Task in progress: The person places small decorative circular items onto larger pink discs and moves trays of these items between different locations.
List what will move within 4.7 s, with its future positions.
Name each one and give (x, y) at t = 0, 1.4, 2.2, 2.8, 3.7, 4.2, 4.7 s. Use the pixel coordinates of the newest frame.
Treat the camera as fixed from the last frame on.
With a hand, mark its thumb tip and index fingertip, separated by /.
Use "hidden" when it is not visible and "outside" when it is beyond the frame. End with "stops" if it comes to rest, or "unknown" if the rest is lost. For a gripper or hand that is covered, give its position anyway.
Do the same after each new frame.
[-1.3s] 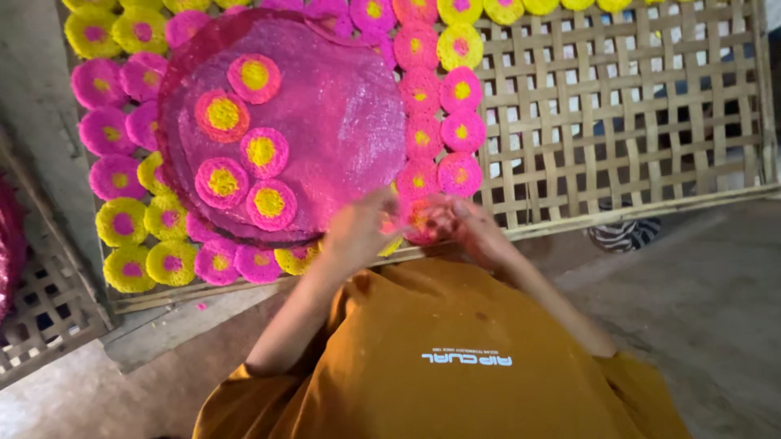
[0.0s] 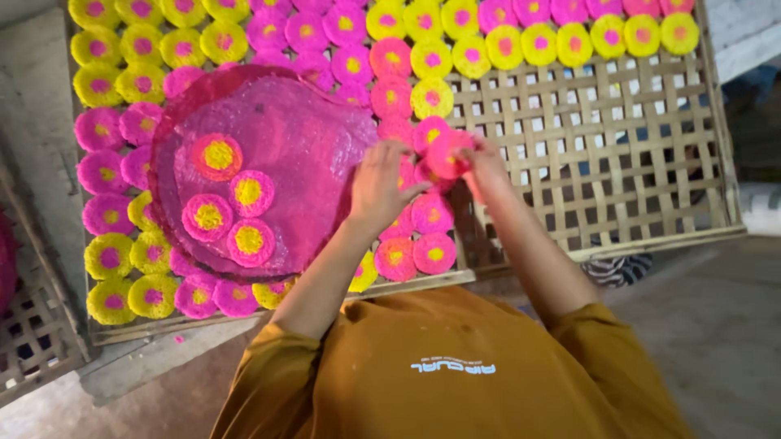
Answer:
round pink plastic sheet: (271, 171) (369, 171) (377, 187) (377, 187) (395, 189) (464, 174) (490, 117)
coral cracker with yellow center: (449, 155) (483, 73) stops
coral cracker with yellow center: (217, 156) (334, 115) (513, 74) (517, 67) stops
pink cracker with yellow center: (250, 193) (250, 193) (346, 183) (437, 169) (559, 60) stops
pink cracker with yellow center: (207, 217) (207, 217) (207, 217) (207, 217) (344, 145) (472, 122) (562, 107)
left hand: (427, 187)/(408, 154) (399, 213)/(399, 196) (345, 188)/(334, 169) (443, 167)/(419, 145) (324, 144)/(317, 132) (446, 154)/(446, 119) (406, 113)/(402, 70)
right hand: (456, 147)/(457, 133) (348, 125)/(352, 116) (518, 72)/(526, 60) (450, 151)/(439, 149) (453, 112)/(458, 96) (480, 123)/(483, 100) (563, 107)/(571, 82)

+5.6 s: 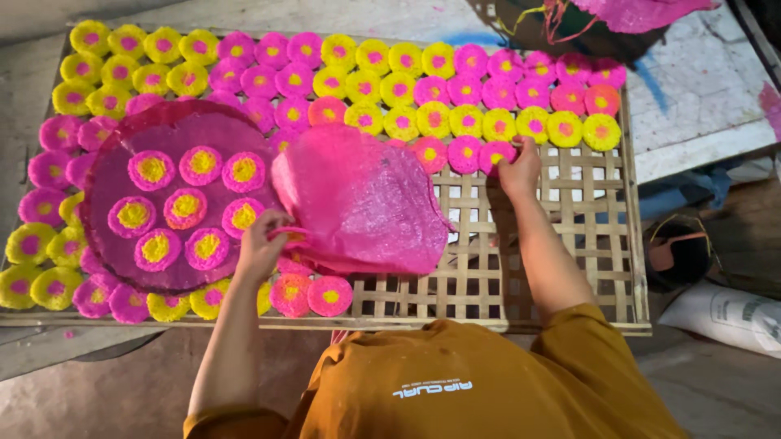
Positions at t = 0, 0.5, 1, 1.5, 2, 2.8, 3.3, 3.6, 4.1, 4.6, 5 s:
round pink plastic sheet: (360, 201) (352, 220) (350, 227) (153, 184) (54, 233) (69, 261) stops
round pink plastic sheet: (183, 201) (183, 201) (183, 201) (183, 201) (198, 201) (333, 221) (361, 228) stops
pink cracker with yellow center: (497, 157) (485, 169) stops
pink cracker with yellow center: (288, 237) (367, 225) (536, 156) (510, 156) (512, 167) stops
pink cracker with yellow center: (244, 172) (244, 172) (244, 172) (244, 172) (244, 172) (244, 172) (419, 226) (462, 236) (542, 172) (549, 178) (549, 178)
pink cracker with yellow center: (200, 165) (200, 165) (200, 165) (200, 165) (200, 165) (200, 165) (200, 165) (200, 165) (376, 208) (473, 217) (516, 209)
left hand: (284, 237)/(289, 222) (363, 243)/(349, 223) (298, 182)/(259, 157) (56, 223)/(19, 227) outside (363, 237)/(370, 215) (413, 226)/(417, 204) (452, 247)/(440, 217) (371, 209)/(364, 193) (472, 233)/(459, 211) (372, 202)/(365, 186)
right hand: (501, 157)/(515, 141) (412, 215)/(397, 225) (536, 158)/(546, 143) (512, 152)/(525, 135) (284, 184)/(292, 175) (433, 233)/(436, 235) (452, 251)/(449, 243) (475, 233)/(467, 224) (542, 174)/(553, 163) (490, 212)/(484, 202) (511, 209)/(521, 202)

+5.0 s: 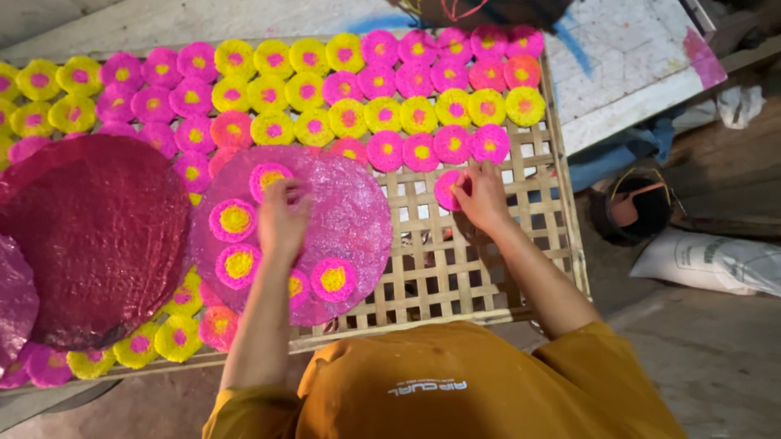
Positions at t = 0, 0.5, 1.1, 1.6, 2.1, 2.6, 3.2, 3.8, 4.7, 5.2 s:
round pink plastic sheet: (292, 235) (292, 235) (290, 235) (179, 259) (227, 242) (210, 246) (209, 248) (209, 248) (238, 237) (214, 254)
pink cracker with yellow center: (454, 190) (462, 184) (518, 141) (506, 154) (439, 182) stops
pink cracker with yellow center: (271, 182) (271, 182) (271, 182) (271, 182) (172, 202) (228, 211) (298, 216) (272, 222) stops
pink-orange cracker with yellow center: (270, 238) (270, 238) (270, 238) (270, 238) (270, 238) (270, 238) (179, 260) (296, 279) (295, 249) (295, 249)
pink cracker with yellow center: (233, 219) (233, 219) (233, 219) (233, 219) (233, 219) (233, 219) (233, 219) (233, 219) (170, 228) (171, 258)
left hand: (307, 201)/(297, 185) (204, 236)/(180, 224) (199, 228)/(192, 229) (48, 265)/(28, 269) (179, 205)/(149, 199) (271, 217)/(260, 197) (213, 254)/(188, 232) (271, 285)/(243, 265) (169, 231)/(138, 225) (171, 265)/(107, 254)
right hand: (457, 189)/(465, 181) (469, 183)/(480, 162) (534, 137)/(552, 119) (492, 157)/(501, 146) (390, 195)/(390, 186) (283, 192)/(272, 201) (339, 198)/(341, 183) (325, 264)/(321, 254) (268, 237)/(263, 220) (217, 230)/(212, 222)

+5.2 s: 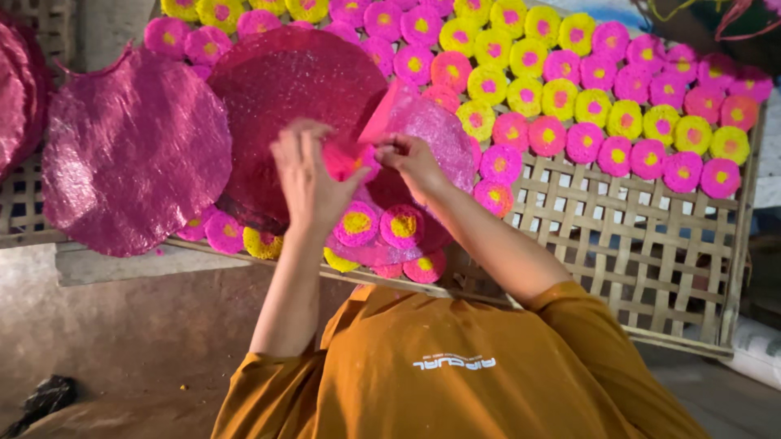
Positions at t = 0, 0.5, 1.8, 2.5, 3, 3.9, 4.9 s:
round pink plastic sheet: (403, 171) (345, 138) (373, 148) (354, 154) stops
pink cracker with yellow center: (354, 162) (471, 192) hidden (488, 226) stops
pink cracker with yellow center: (320, 180) (320, 180) (435, 197) (474, 252) (476, 263) stops
pink cracker with yellow center: (402, 226) (402, 226) (402, 226) (402, 226) (397, 204) (549, 168) (547, 169)
pink cracker with yellow center: (356, 223) (356, 223) hidden (355, 210) (358, 221) (336, 230) (534, 208)
left hand: (357, 169)/(324, 138) (258, 145)/(249, 129) (329, 191)/(322, 170) (362, 212)/(359, 186) (360, 223)/(356, 204) (324, 220)/(328, 210) (437, 201)/(428, 173)
right hand: (379, 152)/(374, 143) (472, 191)/(469, 181) (454, 201)/(453, 190) (478, 258)/(488, 233) (388, 228)/(388, 211) (554, 168)/(560, 159) (537, 207)/(534, 196)

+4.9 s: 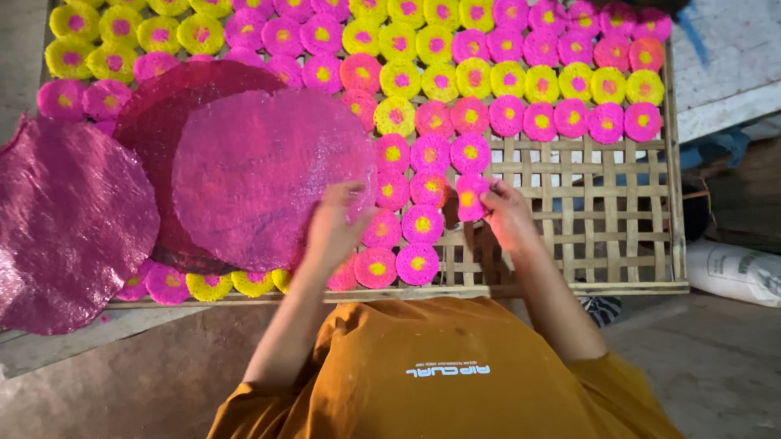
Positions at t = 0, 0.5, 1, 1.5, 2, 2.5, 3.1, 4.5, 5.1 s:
round pink plastic sheet: (67, 226) (67, 226) (51, 239) (17, 236) outside outside outside hidden hidden
round pink plastic sheet: (275, 179) (288, 183) (176, 211) (176, 211) (176, 211) (206, 157) (187, 191) outside outside
round dark red plastic sheet: (171, 140) (171, 140) (171, 140) (171, 140) (171, 140) (170, 163) (143, 175) outside hidden
left hand: (375, 209)/(361, 183) (237, 205)/(186, 189) (176, 198)/(148, 175) (42, 210)/(42, 201) (262, 190)/(232, 160) (140, 166)/(112, 158) (147, 168)/(102, 136) outside outside
right hand: (481, 193)/(476, 183) (493, 180)/(515, 159) (520, 210)/(532, 202) (530, 214)/(535, 211) (532, 215)/(535, 212) (539, 226)/(539, 223) (458, 212)/(457, 207) (255, 184)/(256, 183) outside

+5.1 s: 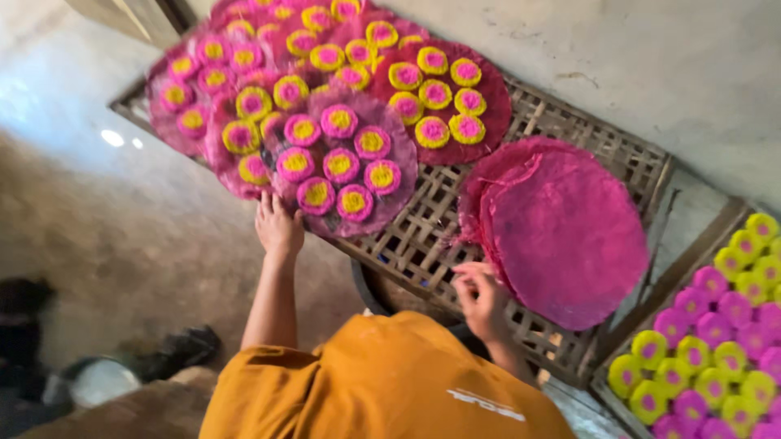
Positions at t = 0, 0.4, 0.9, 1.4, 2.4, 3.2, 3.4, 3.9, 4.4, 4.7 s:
patterned pink sheet with pink crackers: (342, 165) (365, 184) (411, 235) (409, 218) (419, 139) (473, 109) (478, 108) (526, 234) outside outside
pink sheet with yellow crackers: (250, 128) (250, 128) (250, 128) (342, 247) (375, 194) hidden hidden hidden hidden hidden
left hand: (301, 215)/(274, 196) (295, 187)/(279, 169) (336, 222)/(329, 221) (325, 193)/(325, 188) (351, 114)/(348, 106) (424, 113)/(417, 102) (433, 111)/(427, 98) (483, 169)/(498, 161) outside outside
right hand: (459, 282)/(458, 274) (446, 246)/(448, 238) (460, 237)/(469, 237) (484, 232)/(490, 233) (508, 144)/(513, 132) (528, 123)/(541, 127) (531, 114)/(541, 119) (572, 292)/(574, 276) outside outside

